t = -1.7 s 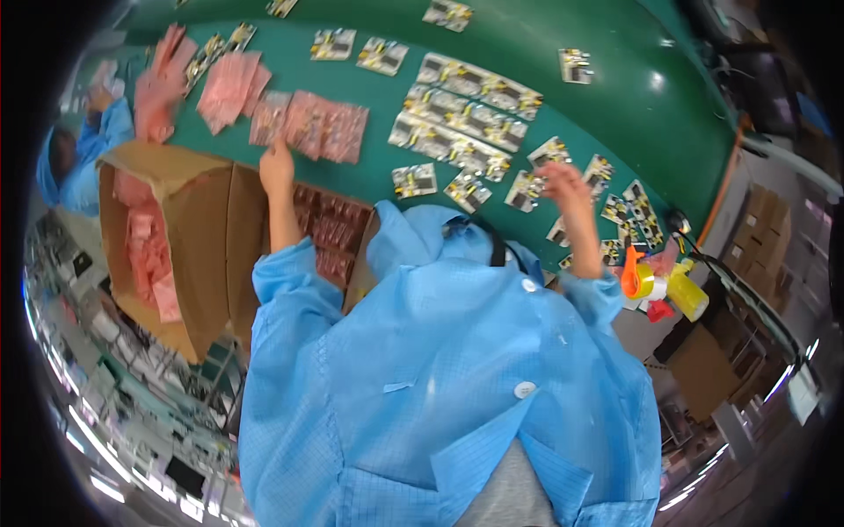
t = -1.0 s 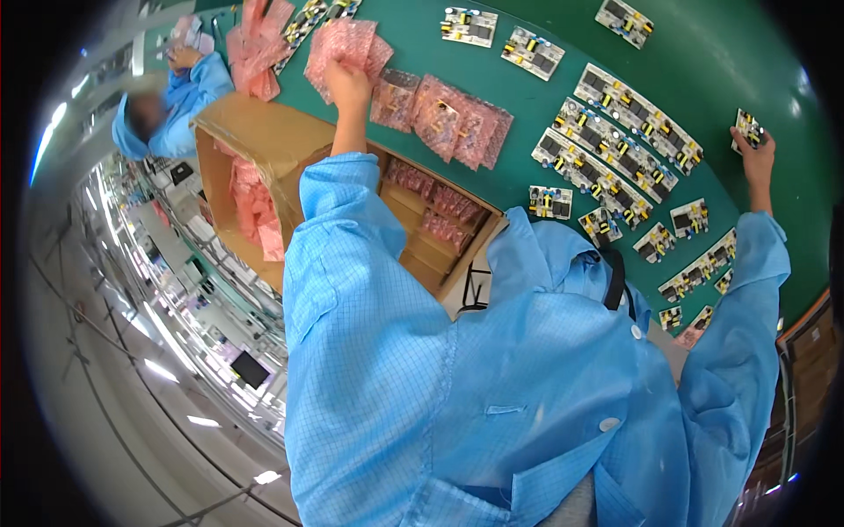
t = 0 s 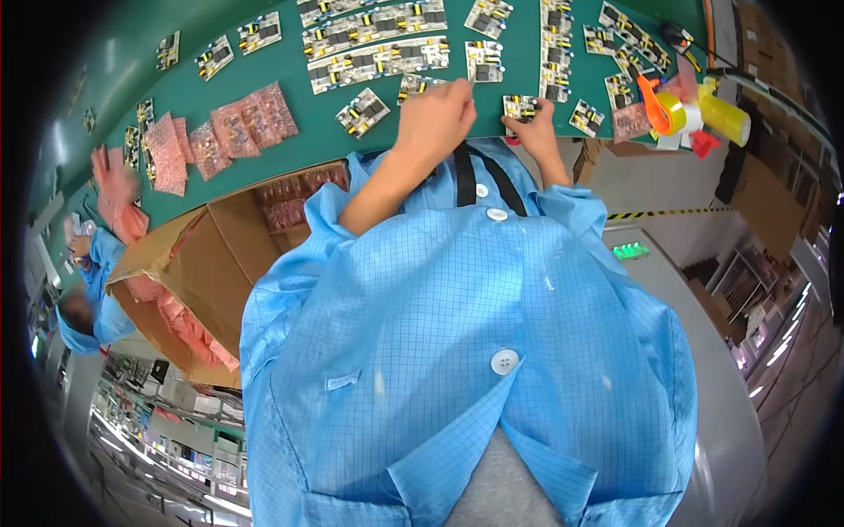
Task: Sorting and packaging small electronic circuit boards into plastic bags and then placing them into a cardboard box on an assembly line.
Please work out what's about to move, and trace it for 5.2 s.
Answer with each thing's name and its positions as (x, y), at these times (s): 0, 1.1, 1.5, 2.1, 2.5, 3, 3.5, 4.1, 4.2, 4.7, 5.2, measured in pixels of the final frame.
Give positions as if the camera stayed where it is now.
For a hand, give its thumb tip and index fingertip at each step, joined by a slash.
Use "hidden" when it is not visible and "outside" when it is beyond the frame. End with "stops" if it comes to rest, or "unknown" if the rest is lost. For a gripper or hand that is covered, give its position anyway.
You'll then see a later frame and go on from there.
small circuit board: (521, 108) (524, 124) (519, 119) (519, 120) (522, 118) (502, 98) (438, 81) (397, 70) (391, 71) (371, 67) (274, 104)
pink bubble bag: hidden (474, 118) (477, 119) (494, 116) (509, 111) (473, 99) (407, 89) (384, 70) (379, 70) (361, 65) (266, 111)
left hand: (468, 103)/(460, 99) (482, 123)/(479, 117) (483, 122)/(481, 119) (495, 123)/(495, 118) (492, 117)/(493, 112) (468, 113)/(464, 107) (420, 94)/(417, 88) (404, 83)/(399, 74) (402, 81)/(397, 70) (355, 66)/(324, 49) (273, 110)/(273, 93)
right hand: (503, 117)/(537, 102) (530, 125)/(529, 117) (523, 125)/(523, 114) (523, 125)/(524, 116) (522, 125)/(524, 111) (506, 111)/(508, 97) (460, 97)/(463, 78) (430, 78)/(434, 60) (425, 77)/(428, 61) (412, 70)/(409, 56) (371, 77)/(358, 62)

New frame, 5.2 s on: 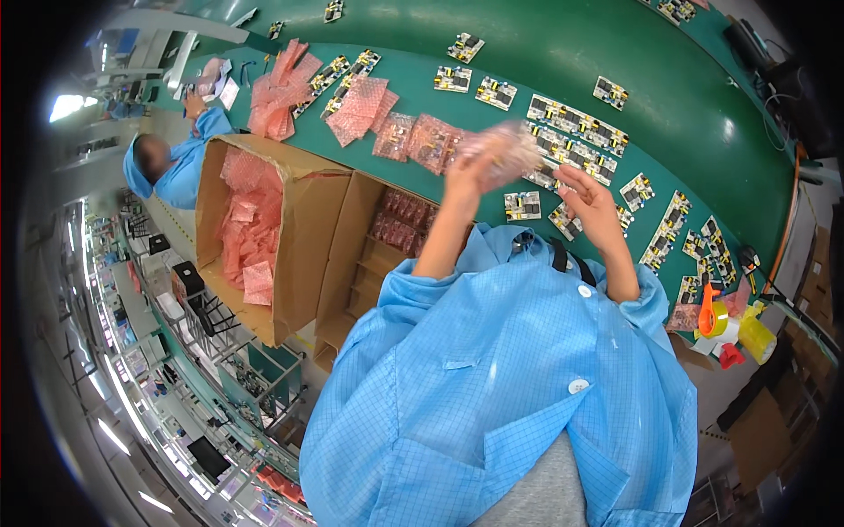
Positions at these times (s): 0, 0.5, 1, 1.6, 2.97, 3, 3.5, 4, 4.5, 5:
small circuit board: (506, 154) (407, 131) (396, 135) stops
pink bubble bag: (497, 153) (406, 131) (395, 134) stops
small circuit board: (611, 92) (611, 92) (621, 101) (626, 245) (611, 268) (610, 267) (613, 267) (620, 270) (603, 236) (524, 175)
pink bubble bag: (357, 108) (357, 108) (362, 101) (595, 192) (585, 249) (585, 248) (601, 255) (613, 264) (597, 232) (518, 174)
left hand: (487, 153)/(489, 142) (388, 141)/(377, 161) (370, 109)/(361, 113) (578, 209)/(585, 203) (596, 266)/(597, 263) (596, 265)/(597, 262) (605, 274)/(608, 270) (617, 282)/(622, 279) (611, 259)/(616, 253) (512, 172)/(505, 165)
right hand: (566, 187)/(562, 171) (632, 166)/(628, 157) (626, 117)/(632, 92) (616, 256)/(626, 244) (615, 284)/(628, 270) (614, 285)/(626, 270) (619, 286)/(628, 270) (624, 290)/(632, 275) (615, 261)/(621, 239) (551, 194)/(552, 170)

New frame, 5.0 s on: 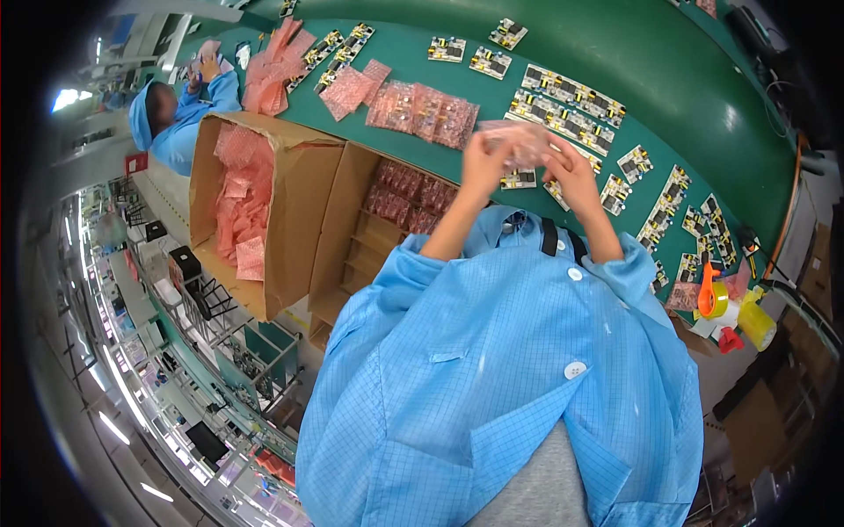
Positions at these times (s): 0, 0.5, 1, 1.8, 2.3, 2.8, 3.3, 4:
small circuit board: (518, 145) (397, 113) (415, 157) hidden hidden hidden hidden hidden
pink bubble bag: (512, 144) (394, 113) (416, 154) hidden hidden hidden hidden hidden
small circuit board: (508, 34) hidden hidden (617, 246) (620, 247) (628, 257) (625, 259) (615, 255)
pink bubble bag: (346, 92) (346, 92) (344, 97) (598, 213) (584, 224) stops
left hand: (505, 139)/(498, 132) (390, 114)/(399, 136) (347, 105)/(339, 106) (589, 233)/(591, 227) (584, 234)/(587, 223) (586, 223)/(583, 223) (586, 231)/(586, 227) (587, 235)/(588, 231)
right hand: (545, 160)/(546, 137) (589, 103)/(581, 98) (508, 58)/(525, 32) (608, 268)/(617, 229) (600, 259)/(623, 234) (612, 260)/(622, 248) stops

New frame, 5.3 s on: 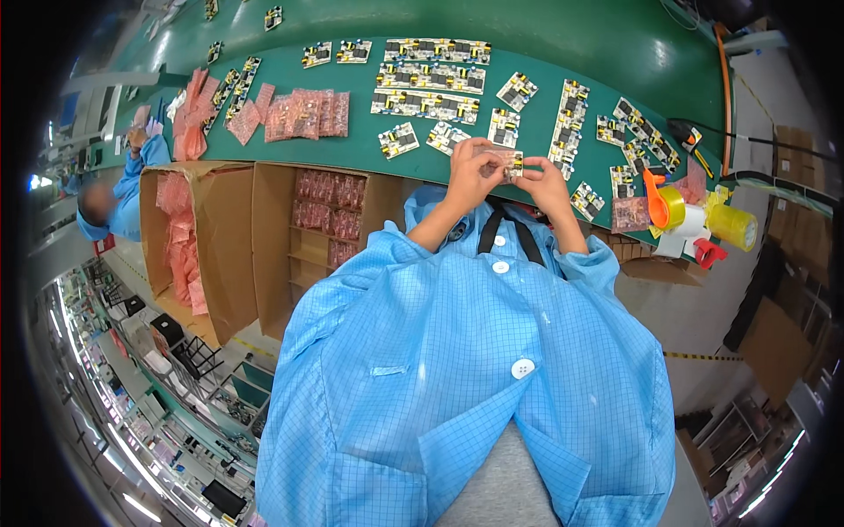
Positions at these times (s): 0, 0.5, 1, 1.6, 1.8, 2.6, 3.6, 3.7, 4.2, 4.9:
small circuit board: (506, 163) (465, 132) (352, 113) (319, 152) (326, 151) (293, 141) (280, 115) (293, 112) hidden hidden
pink bubble bag: (489, 158) (453, 129) (348, 115) (314, 152) (323, 150) (291, 141) (279, 114) (292, 111) hidden hidden
left hand: (501, 172)/(500, 166) (464, 141)/(461, 135) (339, 113)/(327, 106) (317, 149)/(320, 129) (322, 152)/(320, 135) (307, 146)/(320, 128) (292, 126)/(261, 114) (291, 118)/(267, 112) (305, 122)/(281, 115) (296, 121)/(280, 123)
right hand: (516, 179)/(525, 163) (475, 143)/(479, 126) (379, 115)/(381, 99) (338, 141)/(332, 130) (340, 147)/(335, 135) (313, 133)/(306, 125) (294, 112)/(292, 107) (295, 92)/(296, 90) (315, 131)/(352, 109) (314, 120)/(337, 105)

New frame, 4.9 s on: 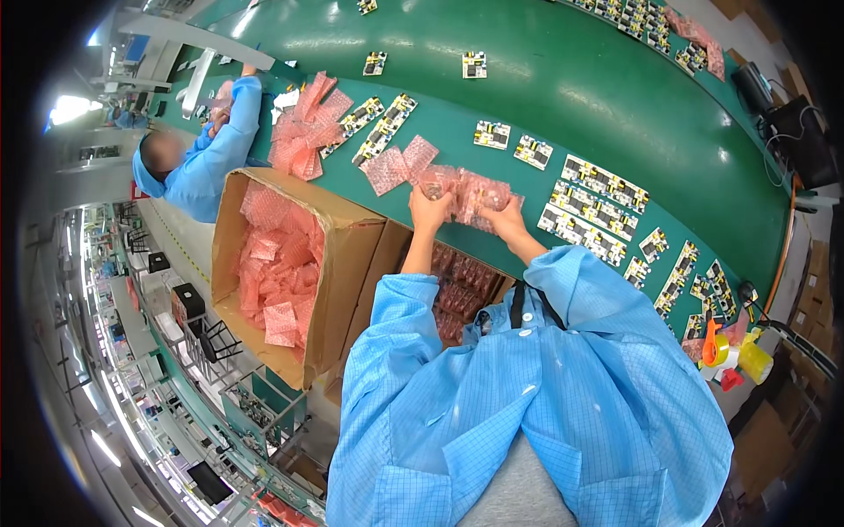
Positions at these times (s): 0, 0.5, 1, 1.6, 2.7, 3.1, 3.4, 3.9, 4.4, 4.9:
bunch of circuit boards in pink bags: (471, 198) (480, 221) (506, 284) (529, 355) (525, 405) (431, 344) (414, 306) stops
left hand: (448, 195)/(424, 186) (458, 227)/(460, 208) (479, 298)/(485, 265) (517, 382)/(514, 332) (524, 429)/(501, 392) (423, 352)/(415, 333) (404, 311)/(398, 298) (408, 302)/(402, 286) (405, 313)/(404, 299) (433, 324)/(425, 306)
right hand: (477, 209)/(496, 196) (513, 228)/(508, 196) (547, 287)/(525, 253) (553, 378)/(555, 330) (539, 422)/(533, 381) (432, 343)/(429, 335) (418, 308)/(422, 304) (421, 309)/(429, 304) (432, 323)/(433, 316) (532, 367)/(531, 361)

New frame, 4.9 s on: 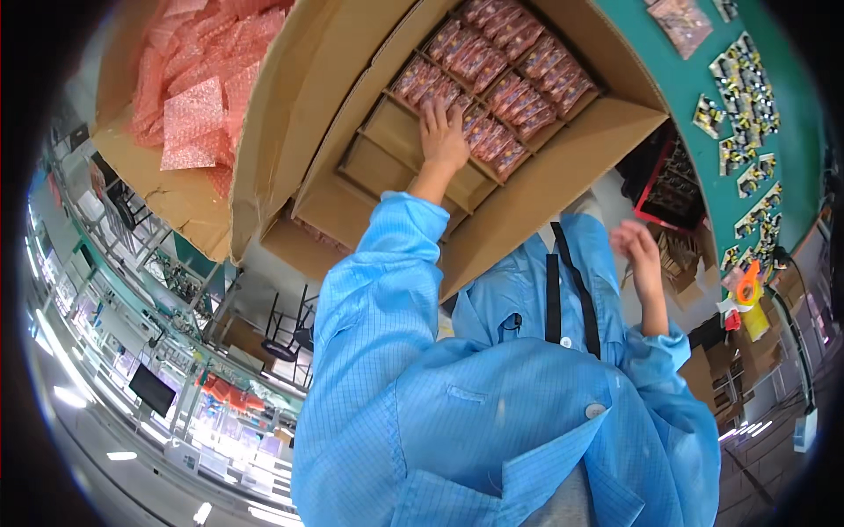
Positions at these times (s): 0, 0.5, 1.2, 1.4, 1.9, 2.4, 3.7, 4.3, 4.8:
pink bubble bag: outside outside outside outside outside (751, 84) (707, 178) (713, 186) (723, 198)
left hand: (467, 134)/(460, 104) (520, 132)/(517, 132) outside outside outside (746, 104)/(753, 98) (709, 194)/(711, 194) (715, 203)/(717, 201) (722, 214)/(725, 213)
right hand: (632, 238)/(624, 228) (657, 256)/(654, 250) (760, 139)/(755, 125) (766, 78)/(760, 64) unknown

